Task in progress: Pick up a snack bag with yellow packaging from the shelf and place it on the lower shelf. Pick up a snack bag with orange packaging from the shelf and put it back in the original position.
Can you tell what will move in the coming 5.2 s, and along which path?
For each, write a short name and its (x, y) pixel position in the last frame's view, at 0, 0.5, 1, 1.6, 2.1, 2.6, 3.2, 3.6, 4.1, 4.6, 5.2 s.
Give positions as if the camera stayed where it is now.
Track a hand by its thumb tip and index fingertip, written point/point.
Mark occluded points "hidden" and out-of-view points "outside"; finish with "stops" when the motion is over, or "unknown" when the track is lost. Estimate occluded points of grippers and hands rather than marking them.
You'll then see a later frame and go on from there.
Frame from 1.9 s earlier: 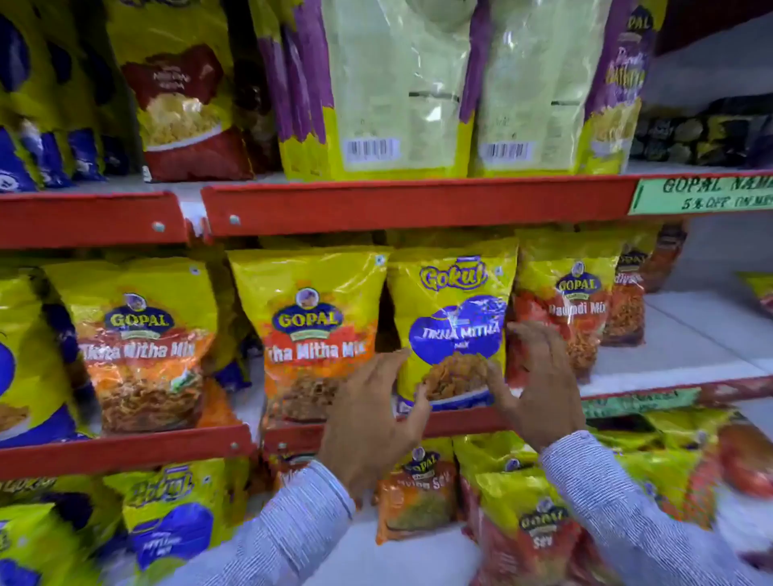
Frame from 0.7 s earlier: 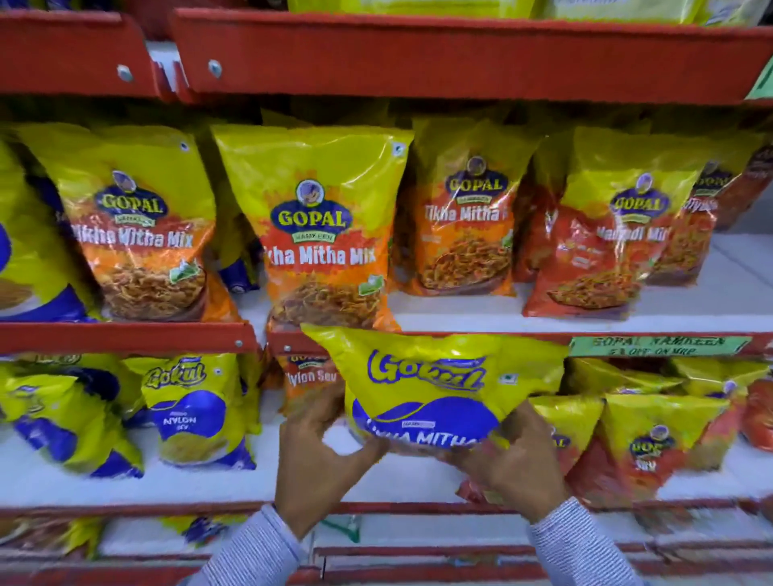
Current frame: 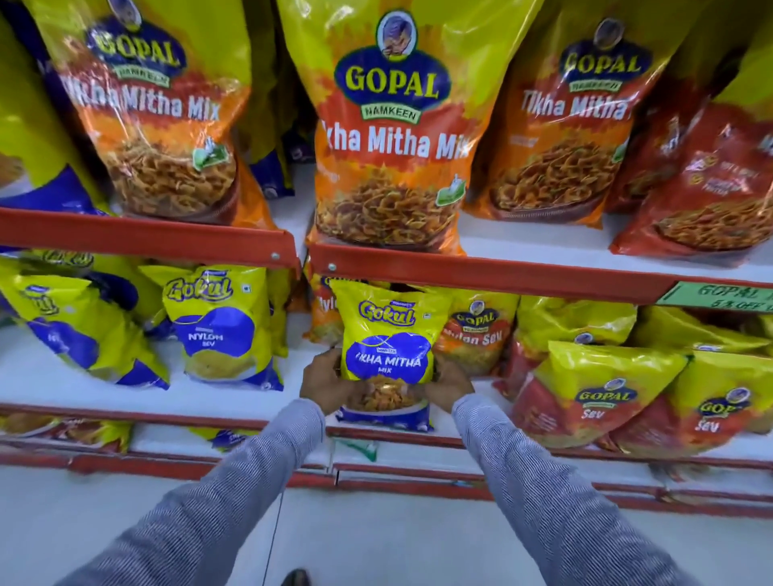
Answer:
orange and yellow Gopal Tikha Mitha Mix bag: (147, 103) (147, 103) (147, 103) (162, 92) (91, 82) (399, 105) (688, 123) (620, 148) (685, 134) (655, 138) (613, 145)
left hand: (374, 391)/(364, 361) (352, 368)/(337, 321) (186, 218)/(102, 100) (158, 174)/(139, 145) (109, 195)/(59, 126) (362, 261)/(313, 174) (682, 219)/(596, 164) (616, 216)/(562, 168) (648, 126)/(617, 74) outside (539, 184)/(580, 132)
right hand: (406, 395)/(413, 364) (428, 363)/(431, 341) (237, 227)/(232, 106) (154, 172)/(225, 139) (155, 207)/(183, 118) (439, 274)/(465, 197) (686, 212)/(719, 161) (624, 210)/(640, 172) outside outside (651, 147)/(707, 60)

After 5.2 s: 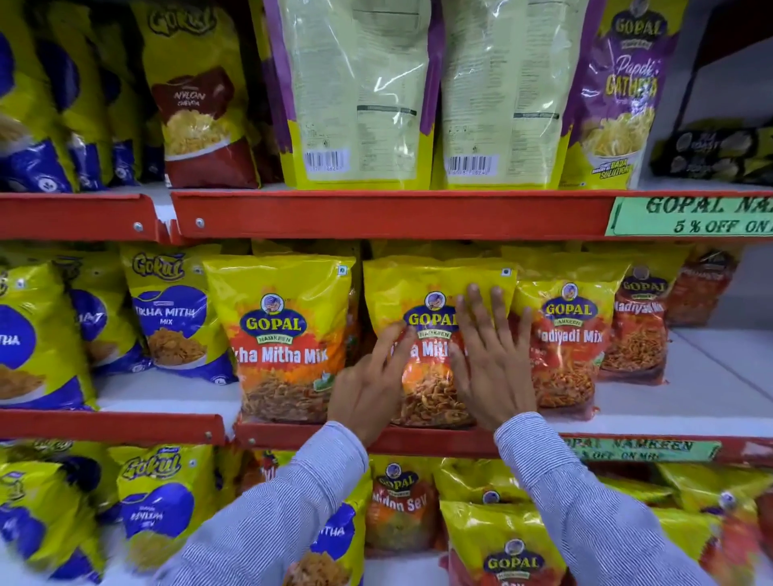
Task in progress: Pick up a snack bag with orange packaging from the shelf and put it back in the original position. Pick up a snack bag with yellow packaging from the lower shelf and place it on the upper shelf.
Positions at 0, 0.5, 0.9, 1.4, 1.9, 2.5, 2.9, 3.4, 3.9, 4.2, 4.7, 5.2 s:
yellow and blue Gokul Tikha Mitha Mix bag: (335, 529) (335, 529) (323, 532) (299, 553) (222, 409) (119, 326) (154, 336) (131, 335) (117, 331) (147, 327) (141, 329) (141, 329)
left hand: (391, 371)/(408, 337) (301, 541)/(304, 506) (302, 572)/(293, 540) outside/(257, 535) (168, 469)/(179, 426) (88, 361)/(92, 341) (109, 366)/(125, 351) (79, 272)/(98, 258) (77, 288)/(88, 268) (133, 362)/(126, 317) (163, 383)/(151, 331) (273, 389)/(264, 333)
right hand: (453, 344)/(463, 297) (372, 530)/(363, 491) (320, 567)/(348, 545) outside/(336, 547) (220, 478)/(253, 429) (121, 362)/(152, 335) (150, 368)/(193, 340) (166, 276)/(166, 268) (153, 279)/(157, 255) (156, 354)/(156, 309) (225, 370)/(232, 322) (357, 376)/(385, 335)

